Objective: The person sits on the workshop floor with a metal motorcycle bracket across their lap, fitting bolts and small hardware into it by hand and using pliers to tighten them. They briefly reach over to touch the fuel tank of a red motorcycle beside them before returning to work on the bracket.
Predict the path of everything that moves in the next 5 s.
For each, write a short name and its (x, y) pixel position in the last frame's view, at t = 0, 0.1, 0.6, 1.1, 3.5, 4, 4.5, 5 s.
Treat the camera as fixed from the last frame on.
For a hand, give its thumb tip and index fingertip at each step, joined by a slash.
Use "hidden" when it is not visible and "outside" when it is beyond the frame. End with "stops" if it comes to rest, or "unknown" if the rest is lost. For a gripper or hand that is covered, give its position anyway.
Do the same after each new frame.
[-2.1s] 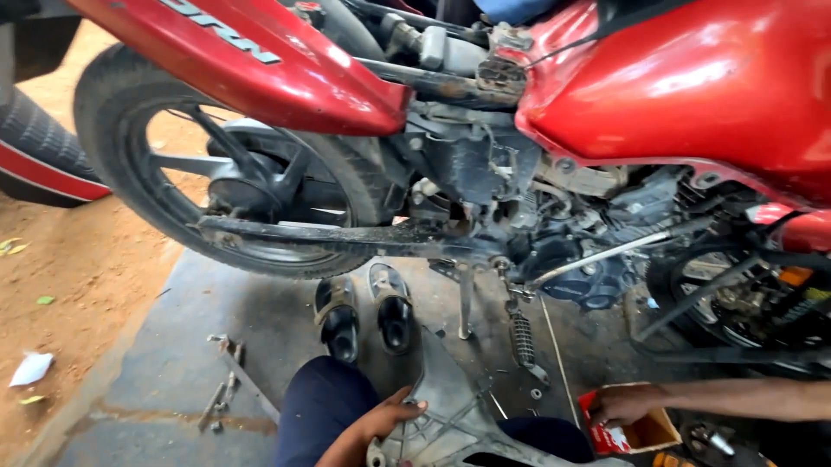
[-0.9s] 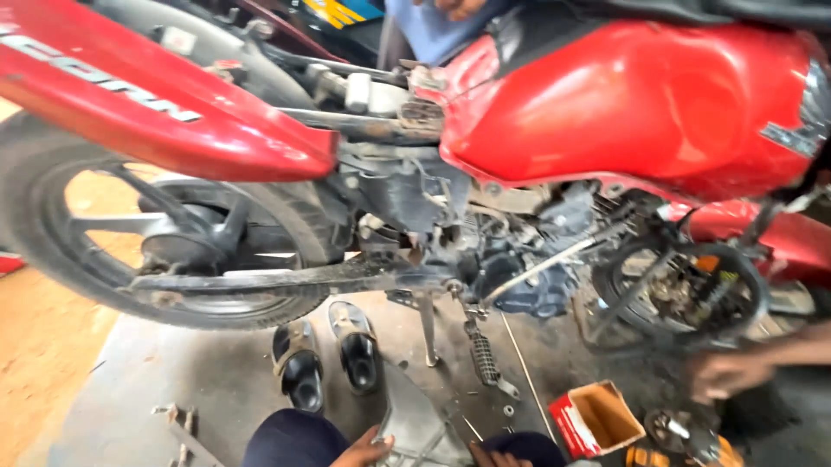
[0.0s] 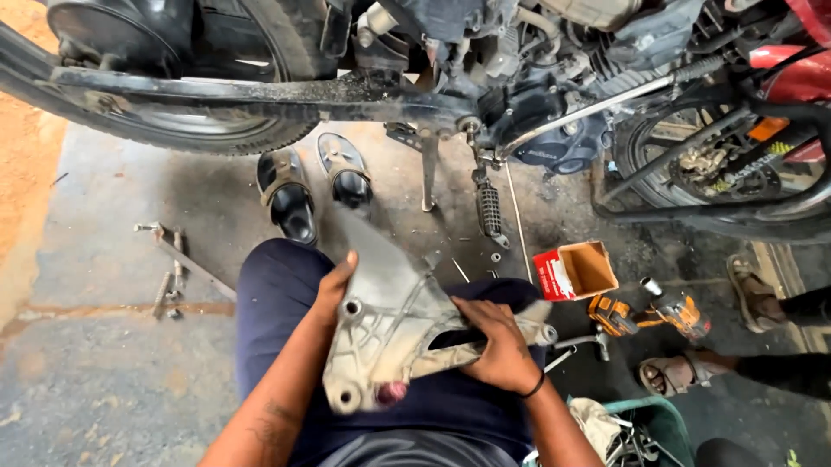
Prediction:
grey cast metal footrest bracket: (396, 327) (388, 326) (470, 284) (524, 291) hidden hidden (255, 342) (349, 362)
left hand: (355, 253)/(386, 249) (353, 242)/(395, 236) (464, 182)/(444, 177) (552, 270)/(517, 218) unknown
right hand: (454, 356)/(457, 294) (449, 357)/(449, 293) (437, 344)/(419, 299) (457, 315)/(434, 273) outside unknown

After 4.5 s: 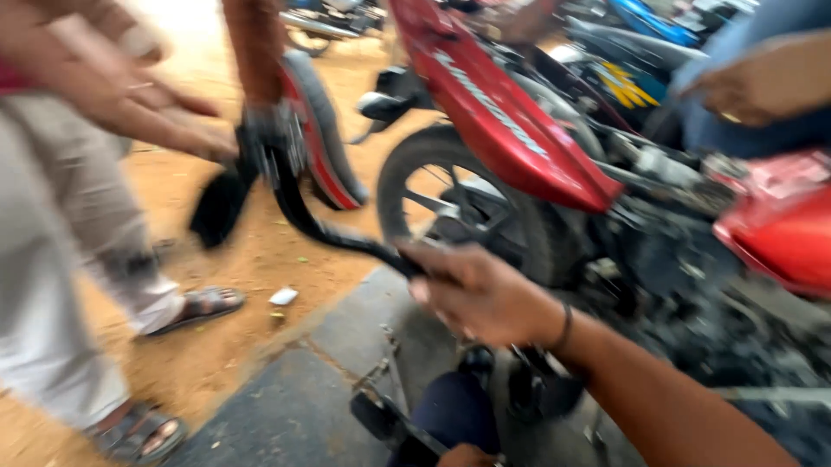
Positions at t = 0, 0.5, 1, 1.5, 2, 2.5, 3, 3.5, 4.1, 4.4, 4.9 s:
grey cast metal footrest bracket: (413, 435) outside outside outside outside outside outside outside outside stops
black brake pedal lever: (318, 231) outside outside outside outside outside outside outside outside outside outside
right hand: (423, 284)/(403, 240) outside outside outside outside outside outside outside outside outside outside

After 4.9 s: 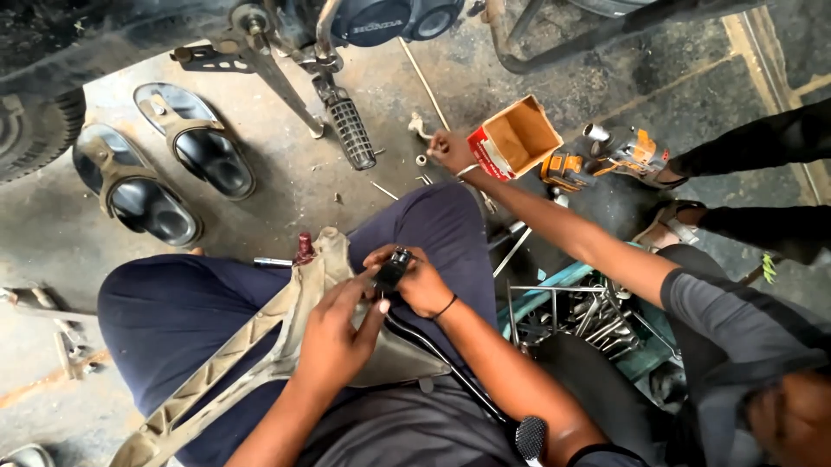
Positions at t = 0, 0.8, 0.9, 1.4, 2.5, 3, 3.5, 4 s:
small rusty metal lever arm: (421, 128) (421, 128) (421, 128) (462, 212) (424, 247) (401, 263) (399, 263) (399, 253)
left hand: (381, 306)/(372, 273) (363, 308)/(375, 268) (361, 311)/(378, 269) (356, 311)/(372, 271) (377, 306)/(366, 282) stops
right hand: (375, 272)/(370, 266) (384, 299)/(366, 271) (392, 304)/(376, 261) (448, 247)/(466, 214) (416, 235)/(394, 234) (415, 244)/(385, 238) (421, 229)/(379, 235) (406, 272)/(378, 240)

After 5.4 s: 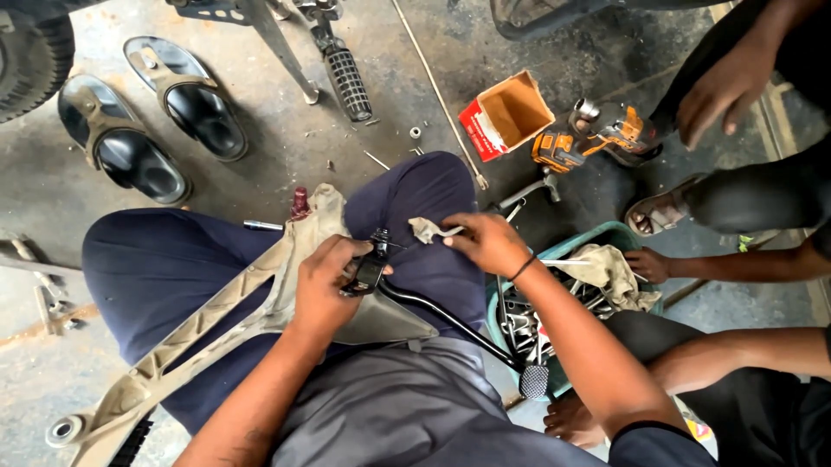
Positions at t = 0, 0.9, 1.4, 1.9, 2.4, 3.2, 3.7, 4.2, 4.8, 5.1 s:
grey cast metal footrest bracket: (283, 296) (283, 296) (283, 296) (283, 296) (283, 296) (283, 296) (313, 291) (292, 282) (250, 339) (262, 333)
black brake pedal lever: (415, 300) (412, 300) (403, 299) (400, 287) (416, 303) (447, 268) (453, 270) (458, 272) (439, 299) (438, 316)
small rusty metal lever arm: (431, 231) (433, 173) (396, 145) (385, 141) stops
left hand: (373, 267)/(367, 245) (376, 268)/(366, 246) (379, 270)/(360, 244) (350, 272)/(358, 237) (366, 271)/(363, 239) (360, 272)/(351, 264) (350, 347)/(331, 315) (270, 280)/(272, 289) (113, 257)/(139, 278) (106, 260)/(152, 283)
right hand: (450, 248)/(445, 227) (439, 189)/(443, 179) (390, 143)/(397, 149) (396, 150)/(399, 132) (388, 252)/(371, 237) (403, 214)/(388, 247) (417, 206)/(397, 233) (424, 201)/(400, 228) (400, 216)/(370, 236) (389, 229)/(361, 246)

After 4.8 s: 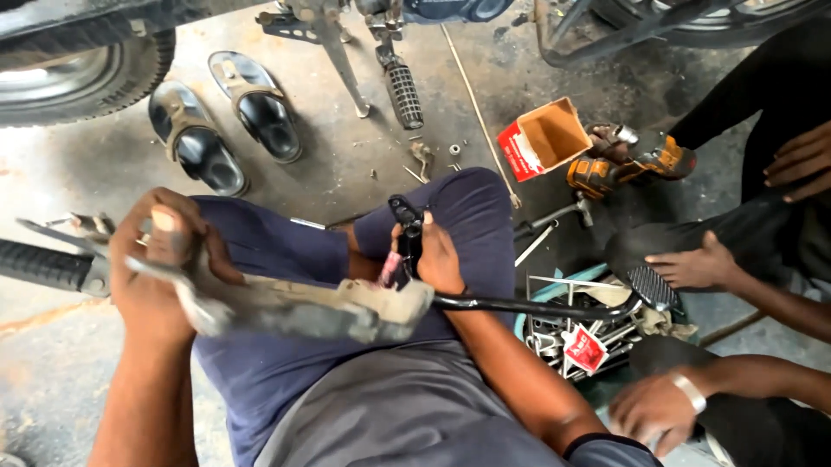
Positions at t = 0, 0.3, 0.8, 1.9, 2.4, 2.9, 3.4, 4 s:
grey cast metal footrest bracket: (279, 311) (291, 305) (253, 319) (235, 314) (228, 271) (217, 278) (232, 287) (291, 251)
black brake pedal lever: (461, 302) (458, 317) (448, 331) (446, 334) (439, 325) (450, 335) (445, 310) (414, 302)
left hand: (178, 208)/(194, 233) (173, 206)/(205, 237) (134, 212)/(177, 235) (119, 217)/(172, 238) (148, 159)/(155, 186) (51, 131)/(132, 154) (84, 153)/(152, 176) (188, 162)/(222, 162)
right hand: (430, 218)/(399, 234) (419, 227)/(390, 241) (415, 235)/(391, 238) (428, 240)/(394, 239) (418, 235)/(392, 224) (449, 229)/(412, 209) (423, 218)/(404, 204) (409, 204)/(407, 207)

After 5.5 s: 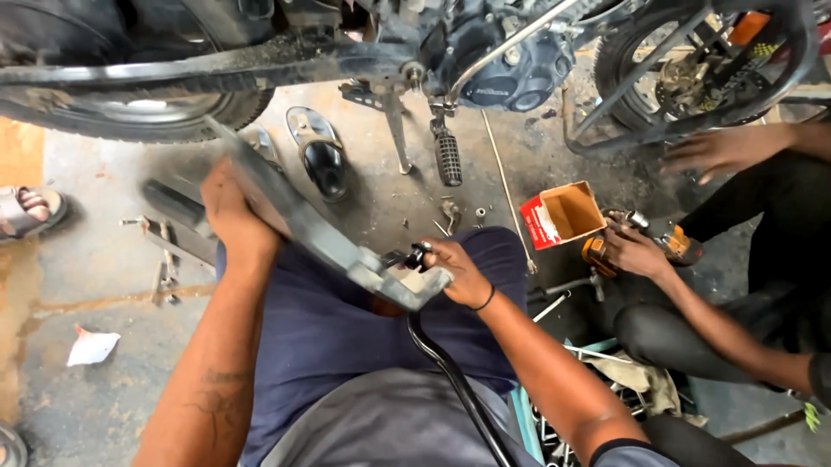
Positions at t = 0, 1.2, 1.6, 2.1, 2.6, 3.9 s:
grey cast metal footrest bracket: (312, 236) (370, 226) (406, 268) (416, 369) (412, 377) (422, 345)
black brake pedal lever: (426, 344) (468, 317) (502, 296) (512, 297) (509, 295) (472, 234)
left hand: (229, 167)/(258, 161) (316, 181)/(305, 192) (340, 256)/(322, 254) (331, 387)/(346, 374) (419, 313)/(411, 266) (428, 286)/(400, 226)
right hand: (426, 257)/(410, 253) (428, 245)/(401, 273) (493, 258)/(454, 254) (495, 246)/(440, 242) (498, 242)/(440, 238) (551, 284)/(549, 286)

